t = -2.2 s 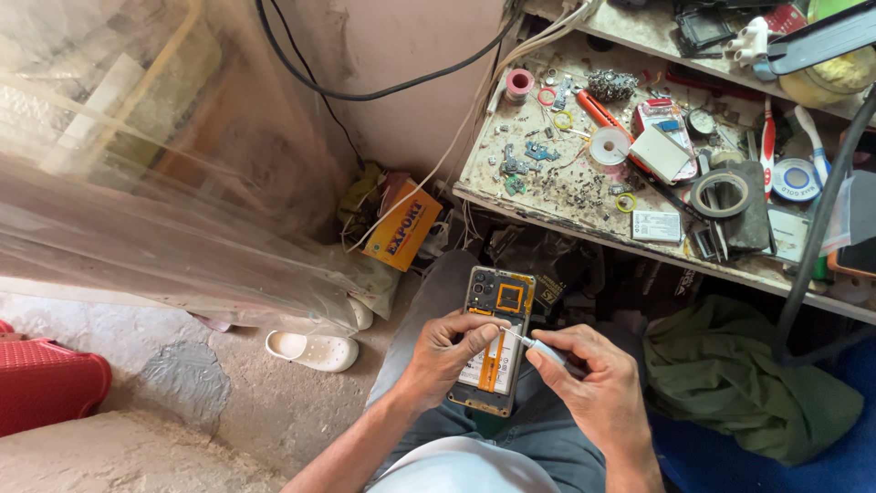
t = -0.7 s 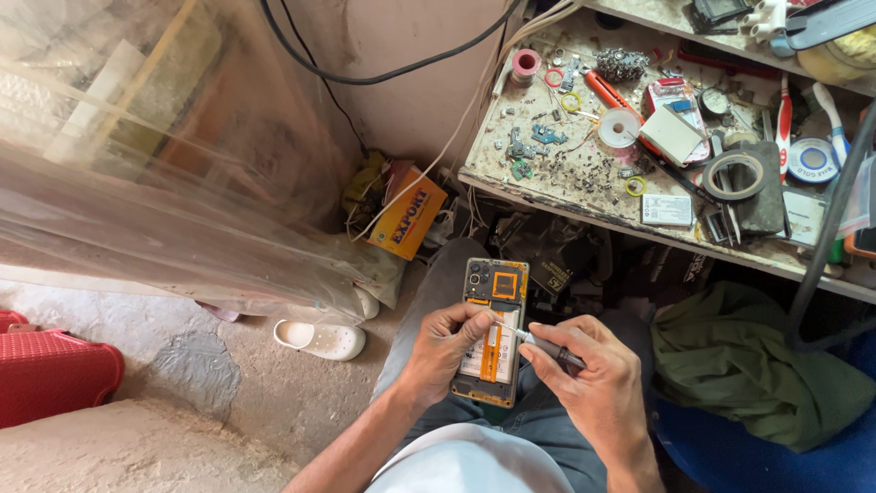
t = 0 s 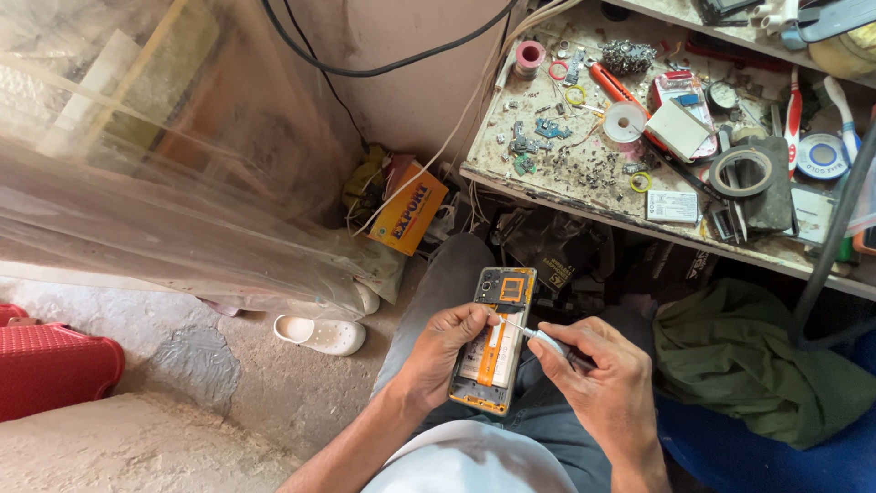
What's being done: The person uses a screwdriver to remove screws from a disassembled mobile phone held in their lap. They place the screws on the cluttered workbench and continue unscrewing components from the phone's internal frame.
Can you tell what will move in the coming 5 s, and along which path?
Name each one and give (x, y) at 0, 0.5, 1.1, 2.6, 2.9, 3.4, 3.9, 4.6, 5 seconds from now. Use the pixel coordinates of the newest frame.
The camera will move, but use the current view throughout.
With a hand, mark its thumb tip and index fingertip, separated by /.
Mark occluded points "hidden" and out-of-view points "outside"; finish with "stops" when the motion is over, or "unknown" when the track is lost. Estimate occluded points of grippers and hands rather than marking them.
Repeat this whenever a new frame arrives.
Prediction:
opened smartphone: (493, 340) (493, 335) (487, 327) (487, 317) (483, 317) (478, 314) (475, 315) stops
small gray screwdriver: (553, 345) (547, 348) (545, 349) (565, 309) (550, 304) (549, 307) (540, 307) stops
left hand: (479, 310)/(495, 323) (488, 319)/(500, 325) (490, 322)/(498, 322) (488, 350)/(498, 329) (470, 354)/(495, 330) (470, 348)/(488, 329) (475, 347)/(482, 331) stops
right hand: (536, 346)/(543, 325) (529, 350)/(537, 326) (529, 353)/(539, 325) (552, 305)/(565, 286) (546, 299)/(559, 298) (538, 308)/(550, 292) (540, 301)/(542, 295) (534, 304)/(537, 286) (534, 305)/(541, 277)

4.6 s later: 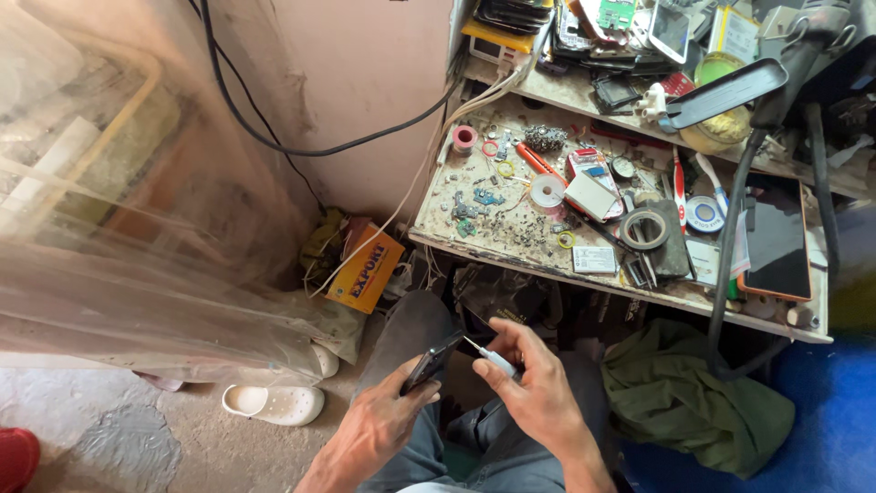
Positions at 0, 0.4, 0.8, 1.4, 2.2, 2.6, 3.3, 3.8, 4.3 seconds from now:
opened smartphone: (428, 367) (426, 367) (427, 364) (427, 366) (439, 387) (450, 396) (429, 391) (433, 370) (431, 350)
small gray screwdriver: (494, 359) (493, 358) (493, 356) (492, 357) (500, 387) (475, 410) (597, 279) (575, 259) (591, 292)
left hand: (428, 398)/(436, 384) (427, 398)/(434, 381) (428, 397)/(436, 378) (425, 399)/(436, 382) (435, 379)/(450, 378) (443, 382)/(462, 383) (426, 389)/(393, 323) (434, 375)/(418, 324) (432, 369)/(418, 336)
right hand: (486, 352)/(489, 334) (486, 353)/(492, 326) (483, 351)/(491, 317) (490, 351)/(493, 321) (464, 389)/(469, 374) (457, 397)/(456, 374) (568, 268)/(577, 266) (555, 253)/(563, 242) (564, 275)/(574, 272)

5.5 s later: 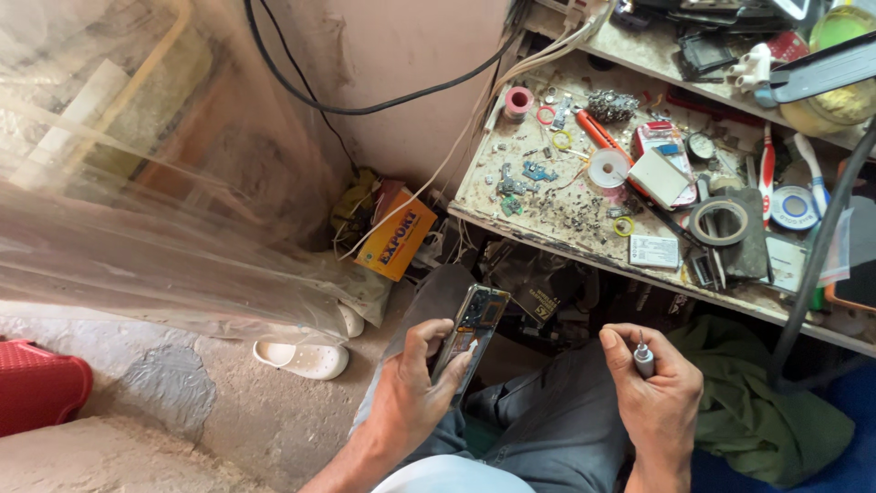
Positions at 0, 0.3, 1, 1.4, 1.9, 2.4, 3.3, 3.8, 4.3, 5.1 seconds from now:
opened smartphone: (465, 342) (468, 348) (475, 360) (470, 361) (494, 358) (496, 359) (487, 367) (489, 367) (489, 368) (498, 365)
small gray screwdriver: (643, 357) (644, 358) (611, 355) (595, 352) (543, 352) (548, 354) (544, 357) (547, 355) (547, 356) (558, 350)
left hand: (466, 361)/(440, 324) (463, 362)/(447, 316) (463, 365)/(451, 307) (460, 361)/(446, 311) (482, 375)/(459, 352) (486, 373)/(467, 349) (474, 366)/(460, 331) (477, 368)/(463, 332) (479, 367)/(465, 324) (470, 358)/(480, 340)
right hand: (608, 333)/(609, 328) (610, 334)/(611, 329) (577, 339)/(575, 333) (561, 344)/(555, 334) (518, 354)/(511, 339) (519, 355)/(510, 344) (514, 358)/(510, 349) (516, 357)/(511, 351) (518, 357)/(510, 350) (532, 353)/(522, 349)

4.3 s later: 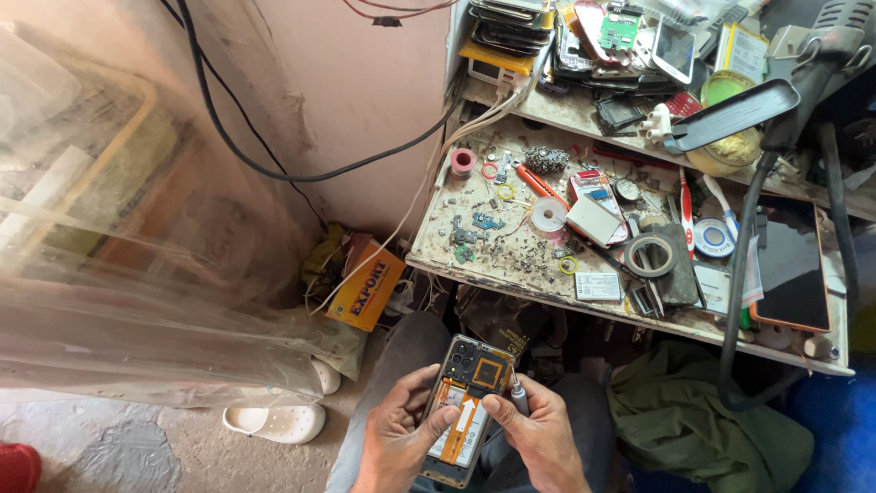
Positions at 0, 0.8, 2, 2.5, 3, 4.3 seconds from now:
left hand: (452, 410)/(437, 368) (440, 402)/(450, 383) (460, 425)/(459, 391) (469, 431)/(465, 391) (447, 407)/(454, 385) (442, 402)/(444, 375)
right hand: (489, 396)/(483, 390) (501, 391)/(493, 388) (495, 385)/(483, 389) (494, 383)/(482, 385) (502, 386)/(492, 384) (507, 385)/(502, 388)

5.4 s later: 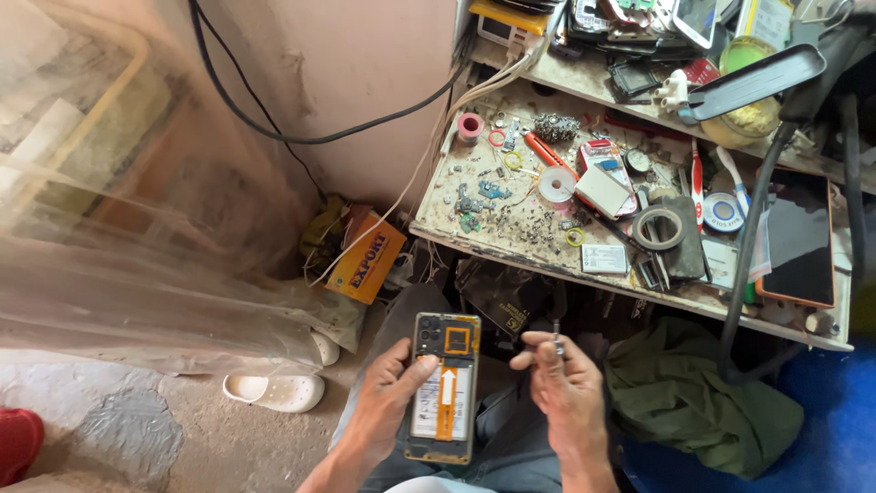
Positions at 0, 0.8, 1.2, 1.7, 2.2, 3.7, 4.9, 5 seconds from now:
opened smartphone: (443, 388) (431, 375) stops
small gray screwdriver: (558, 348) (626, 322) (611, 282) (593, 250) (586, 256) (577, 237) (598, 254) (595, 252)
right hand: (547, 346)/(527, 338) (603, 319)/(606, 304) (592, 273)/(594, 254) (578, 249)/(574, 220) (569, 252)/(568, 232) (557, 240)/(564, 220) (575, 253)/(584, 235) (568, 251)/(577, 234)

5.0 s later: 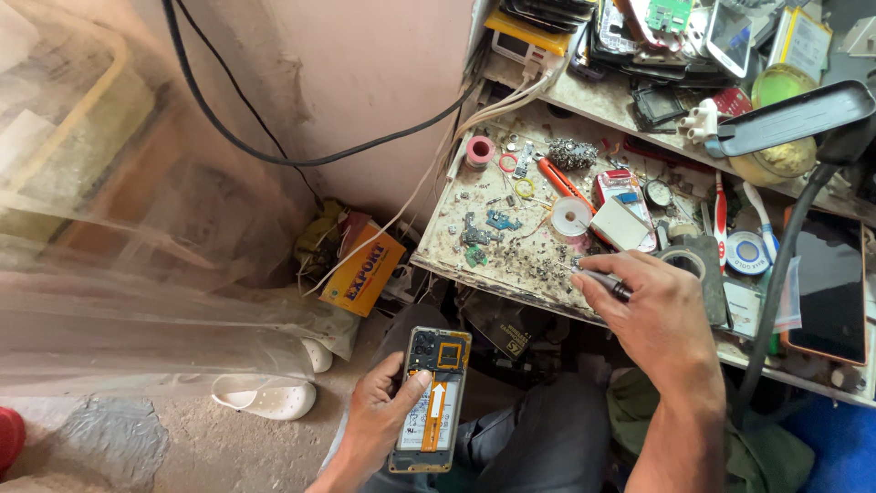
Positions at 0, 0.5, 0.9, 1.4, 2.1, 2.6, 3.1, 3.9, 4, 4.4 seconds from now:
opened smartphone: (430, 398) (429, 398) (451, 373) (426, 369) (404, 397) (395, 414) stops
small gray screwdriver: (606, 283) (610, 269) (595, 263) (588, 262) (589, 267) (582, 266) (571, 263) (586, 253) (587, 255) (564, 254)
left hand: (427, 375)/(435, 371) (425, 375)/(433, 369) (448, 340)/(462, 316) (427, 333)/(439, 314) (417, 375)/(393, 323) (493, 292)/(486, 254) (544, 244)/(544, 224) (520, 226)/(535, 227) (522, 229)/(536, 230) (524, 244)/(530, 249)
right hand: (578, 281)/(588, 262) (590, 262)/(597, 251) (605, 258)/(591, 245) (587, 246)/(570, 244) (593, 248)/(564, 249) (589, 248)/(560, 245) (578, 248)/(553, 244) (562, 258)/(559, 231) (557, 260)/(560, 230) (541, 254)/(543, 235)

